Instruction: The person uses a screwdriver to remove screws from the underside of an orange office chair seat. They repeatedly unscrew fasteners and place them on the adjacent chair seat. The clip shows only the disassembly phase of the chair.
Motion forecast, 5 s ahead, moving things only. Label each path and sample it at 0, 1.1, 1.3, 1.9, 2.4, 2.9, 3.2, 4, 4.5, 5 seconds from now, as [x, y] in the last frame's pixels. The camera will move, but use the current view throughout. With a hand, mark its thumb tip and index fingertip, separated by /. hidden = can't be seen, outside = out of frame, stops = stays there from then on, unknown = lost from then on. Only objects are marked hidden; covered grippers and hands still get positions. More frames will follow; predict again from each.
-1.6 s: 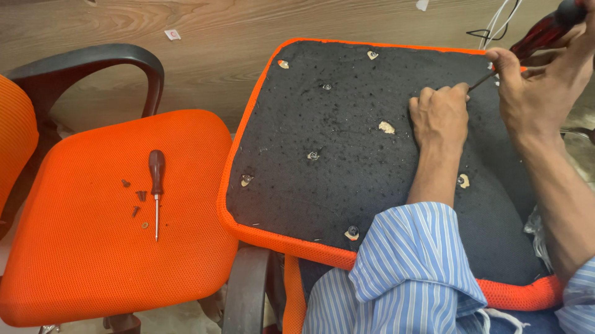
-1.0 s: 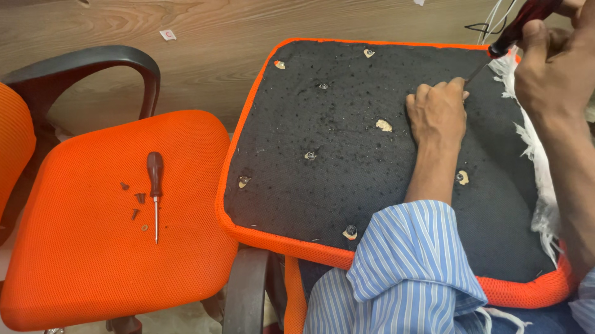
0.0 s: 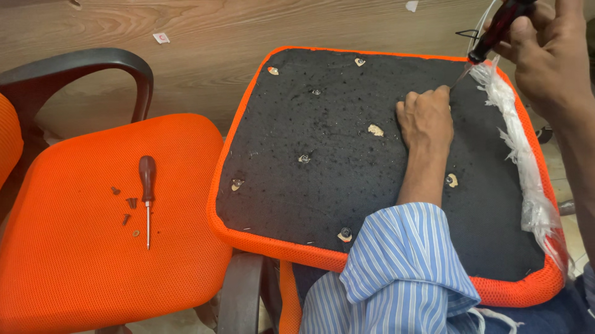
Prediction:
right hand: [517, 27]/outside [506, 29]/[532, 6] [512, 26]/outside [514, 25]/outside [504, 30]/outside [512, 30]/outside [518, 29]/outside [498, 38]/outside [483, 39]/outside [479, 42]/outside

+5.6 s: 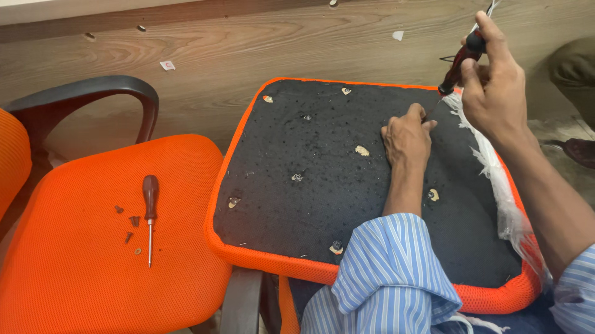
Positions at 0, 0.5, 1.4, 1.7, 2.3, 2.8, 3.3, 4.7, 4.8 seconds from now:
red and black screwdriver: [456, 71] [452, 73] [448, 73] [454, 69] [455, 75] [451, 74] [454, 74] [471, 73] [467, 73]
left hand: [433, 121]/[423, 117] [423, 126]/[424, 118] [422, 122]/[422, 116] [426, 125]/[424, 119] [422, 115]/[422, 111] [424, 117]/[428, 114] [428, 114]/[427, 113] [427, 121]/[427, 117] [426, 122]/[426, 118]
right hand: [468, 64]/[483, 19] [456, 64]/[482, 35] [461, 67]/[480, 31] [461, 66]/[481, 30] [473, 58]/[487, 41] [461, 58]/[477, 35] [458, 59]/[480, 31] [487, 61]/[511, 29] [477, 65]/[515, 30]

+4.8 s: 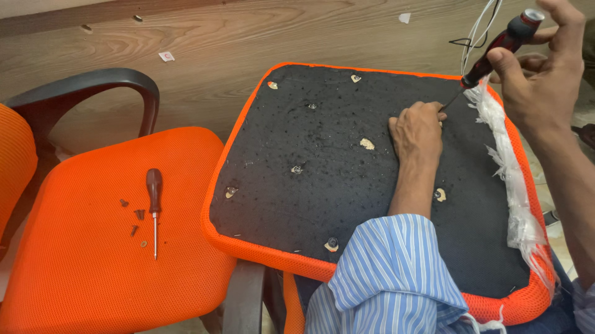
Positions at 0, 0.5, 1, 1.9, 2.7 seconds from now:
right hand: [497, 54]/[541, 14] [501, 46]/[525, 16] [503, 46]/[531, 20] [491, 55]/[516, 15] [511, 43]/[527, 18]

